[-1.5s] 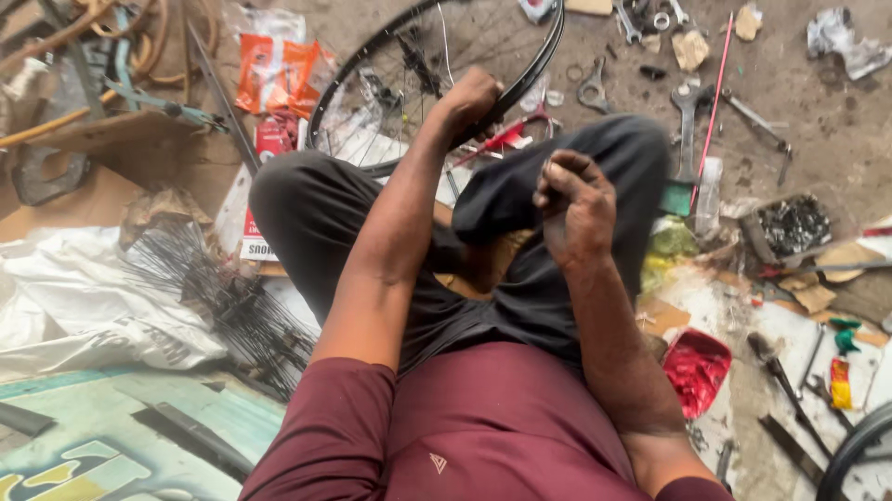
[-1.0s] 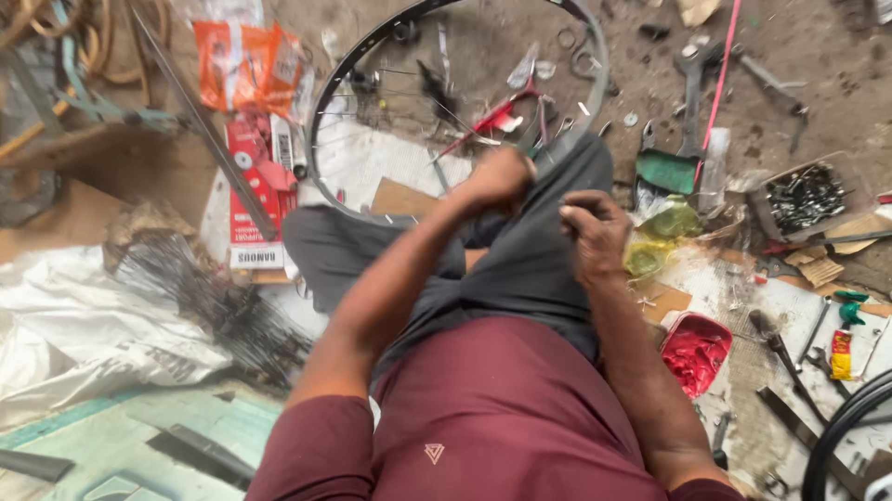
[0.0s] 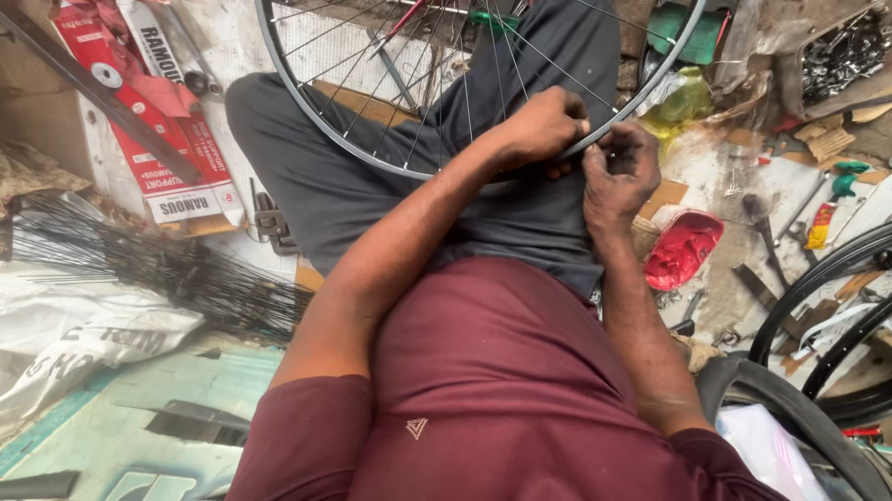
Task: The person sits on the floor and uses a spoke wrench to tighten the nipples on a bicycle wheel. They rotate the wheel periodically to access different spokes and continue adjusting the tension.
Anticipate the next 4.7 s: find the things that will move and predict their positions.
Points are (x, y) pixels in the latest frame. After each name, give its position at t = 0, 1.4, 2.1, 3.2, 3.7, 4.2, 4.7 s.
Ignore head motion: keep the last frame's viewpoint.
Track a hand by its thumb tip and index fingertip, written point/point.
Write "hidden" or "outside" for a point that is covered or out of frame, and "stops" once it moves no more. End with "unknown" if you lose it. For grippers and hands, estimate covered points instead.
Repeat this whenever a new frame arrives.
spoked bicycle wheel with silver rim: (477, 17) (471, 6) outside outside outside outside outside
left hand: (587, 123)/(586, 132) (574, 121)/(576, 128) (568, 121)/(569, 129) (570, 126)/(558, 131) (552, 130)/(537, 138) (541, 123)/(527, 123) (540, 124)/(533, 121)
right hand: (593, 153)/(617, 133) (581, 143)/(610, 110) (571, 142)/(591, 132) (569, 150)/(586, 139) (572, 143)/(586, 135) (569, 124)/(578, 117) (575, 124)/(581, 115)

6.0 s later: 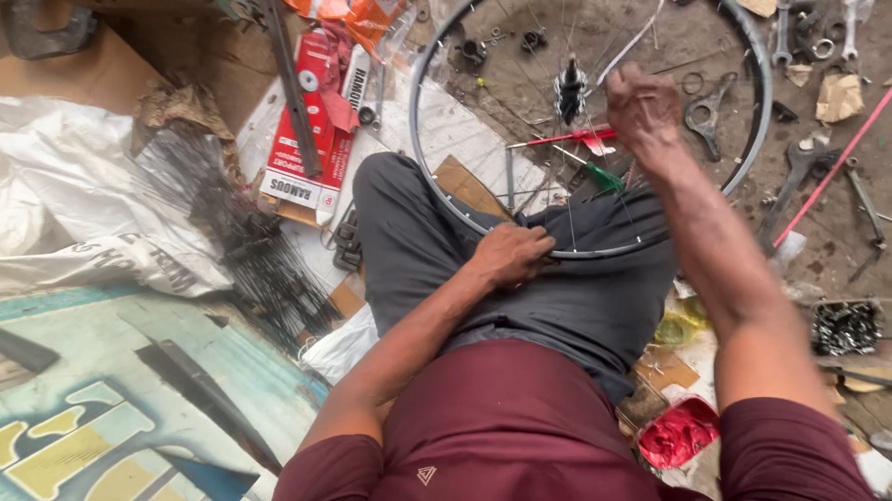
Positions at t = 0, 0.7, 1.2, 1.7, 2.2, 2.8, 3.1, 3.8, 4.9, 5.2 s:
spoked bicycle wheel with silver rim: (583, 104) (568, 120) (576, 152) (572, 160) (581, 169) (592, 179) (603, 161) (651, 202) (640, 206) (642, 207)
left hand: (547, 260)/(546, 247) (529, 261)/(530, 257) (550, 288)/(536, 276) (547, 289)/(528, 286) (541, 299)/(536, 294) (582, 263)/(587, 238) (625, 247)/(624, 234) (676, 316)/(671, 305) (670, 318)/(666, 321) (665, 324)/(659, 328)
right hand: (615, 85)/(617, 92) (596, 183)/(604, 175) (590, 247)/(595, 242) (567, 191)/(577, 187) (565, 207)/(563, 216) (612, 259)/(614, 236) (618, 280)/(625, 269) (734, 341)/(740, 333) (671, 344)/(681, 341) (666, 348)/(673, 345)

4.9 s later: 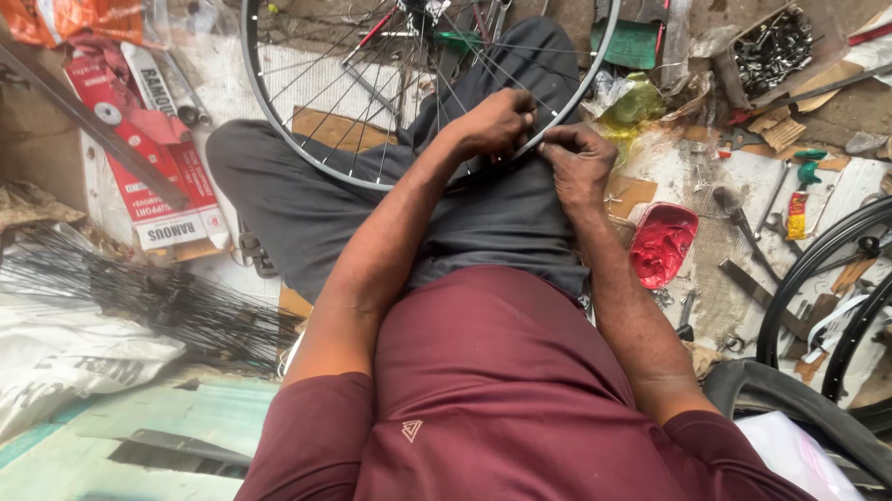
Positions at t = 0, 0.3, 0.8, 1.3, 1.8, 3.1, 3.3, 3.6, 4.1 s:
spoked bicycle wheel with silver rim: (425, 28) (425, 27) (429, 8) (453, 8) (453, 13) (419, 36) (419, 35) (425, 21) (434, 25)
left hand: (531, 118)/(533, 124) (529, 127)/(529, 135) (533, 125)/(531, 128) (538, 121)/(533, 128) (537, 120)/(531, 129) (509, 132)/(495, 137) (501, 135)/(494, 144) (503, 126)/(496, 133) (503, 134)/(492, 138)
right hand: (545, 142)/(549, 132) (540, 148)/(543, 141) (541, 141)/(543, 132) (551, 141)/(554, 131) (544, 138)/(544, 132) (508, 153)/(524, 117) (506, 153)/(524, 122) (511, 148)/(533, 111) (510, 163)/(525, 129)

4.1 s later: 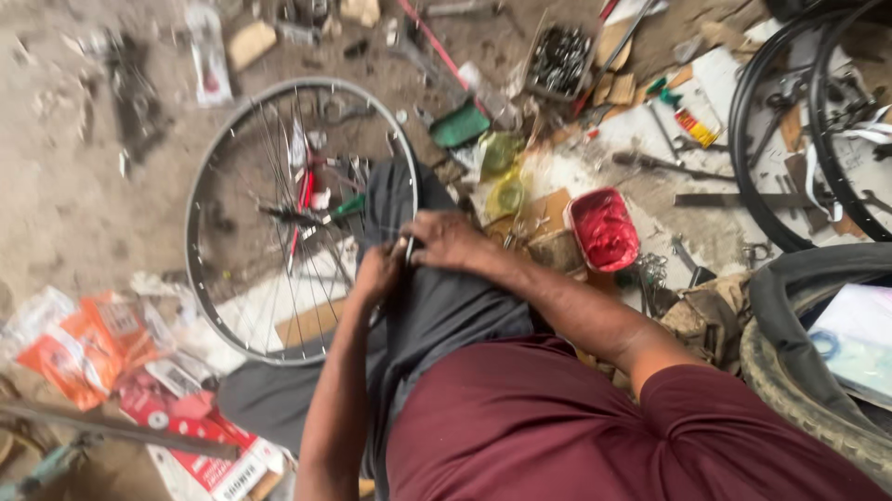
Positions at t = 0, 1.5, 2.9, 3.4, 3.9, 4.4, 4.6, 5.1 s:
spoked bicycle wheel with silver rim: (301, 220) (284, 214) (250, 237) (240, 237) (242, 232) (206, 245) (189, 259) (196, 256)
left hand: (401, 245)/(401, 252) (395, 285)/(379, 277) (363, 238)/(365, 243) (350, 233)/(355, 239) (355, 226)/(360, 233) (313, 244)/(321, 249) (304, 246)/(311, 245) (306, 249)/(313, 250)
right hand: (416, 261)/(409, 232) (646, 246)/(665, 227) (614, 165)/(617, 157) (415, 189)/(408, 188) (386, 219)/(383, 211) (334, 234)/(332, 229) (338, 248)/(333, 246) (328, 243)/(323, 238)

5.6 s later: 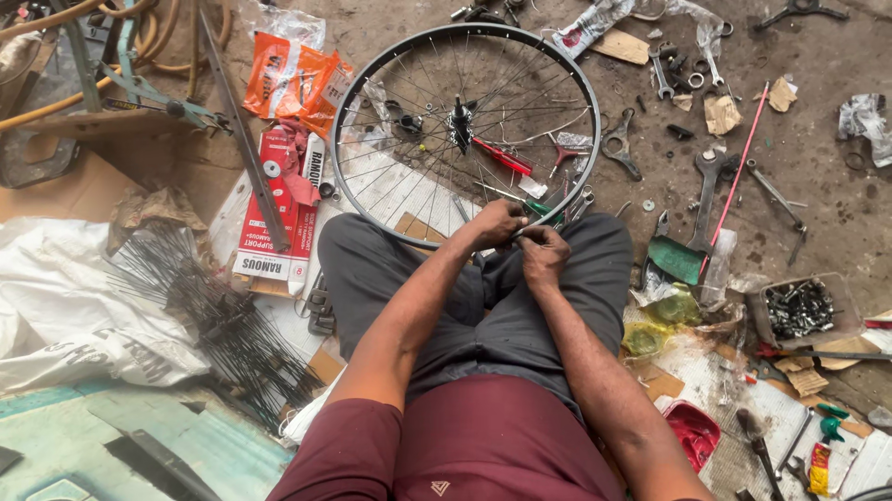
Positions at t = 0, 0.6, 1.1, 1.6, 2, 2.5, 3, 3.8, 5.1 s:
left hand: (526, 220)/(524, 226) (528, 221)/(526, 225) (528, 219)/(525, 225) (530, 221)/(527, 228) (528, 224)/(521, 236) (525, 228)/(513, 234) (527, 227)/(518, 237) (524, 229)/(517, 236) (481, 246)/(470, 248)
right hand: (522, 236)/(526, 230) (524, 234)/(530, 231) (526, 233)/(535, 231) (526, 235)/(531, 233) (520, 242)/(523, 238) (519, 244)/(522, 240) (520, 243)/(523, 239) (521, 243)/(525, 240) (583, 214)/(582, 212)

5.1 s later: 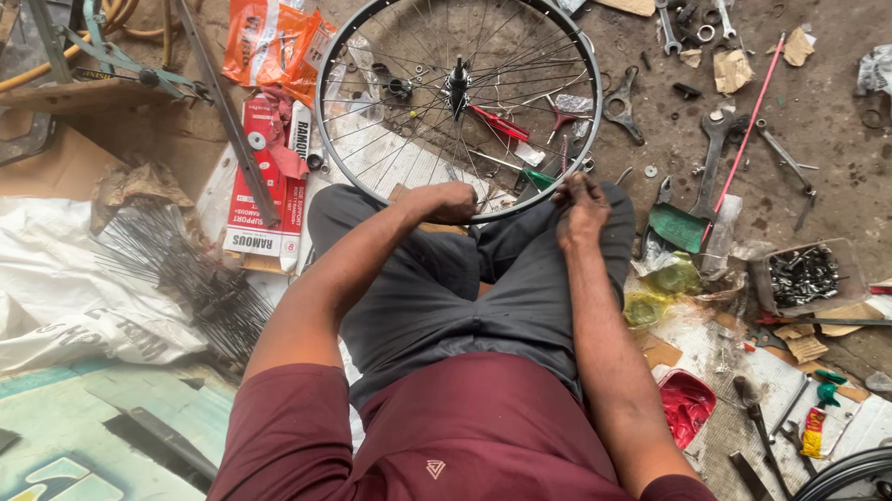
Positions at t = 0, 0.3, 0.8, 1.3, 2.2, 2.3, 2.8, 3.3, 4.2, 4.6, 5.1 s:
left hand: (473, 213)/(462, 215) (462, 207)/(455, 205) (512, 82)/(502, 86) (487, 96)/(477, 112) (462, 78)/(475, 76) (471, 75)/(482, 75) (479, 76)/(480, 69) (460, 75)/(472, 81) (498, 202)/(496, 197) (513, 175)/(506, 174) (511, 180)/(503, 179)
right hand: (577, 177)/(576, 175) (574, 165)/(576, 168) (567, 169)/(569, 173) (569, 162)/(571, 167) (565, 159)/(569, 165) (565, 158)/(569, 165) (563, 157)/(566, 162) (563, 157)/(567, 162) (544, 190)/(545, 187) (517, 206)/(520, 200) (511, 204)/(517, 201)

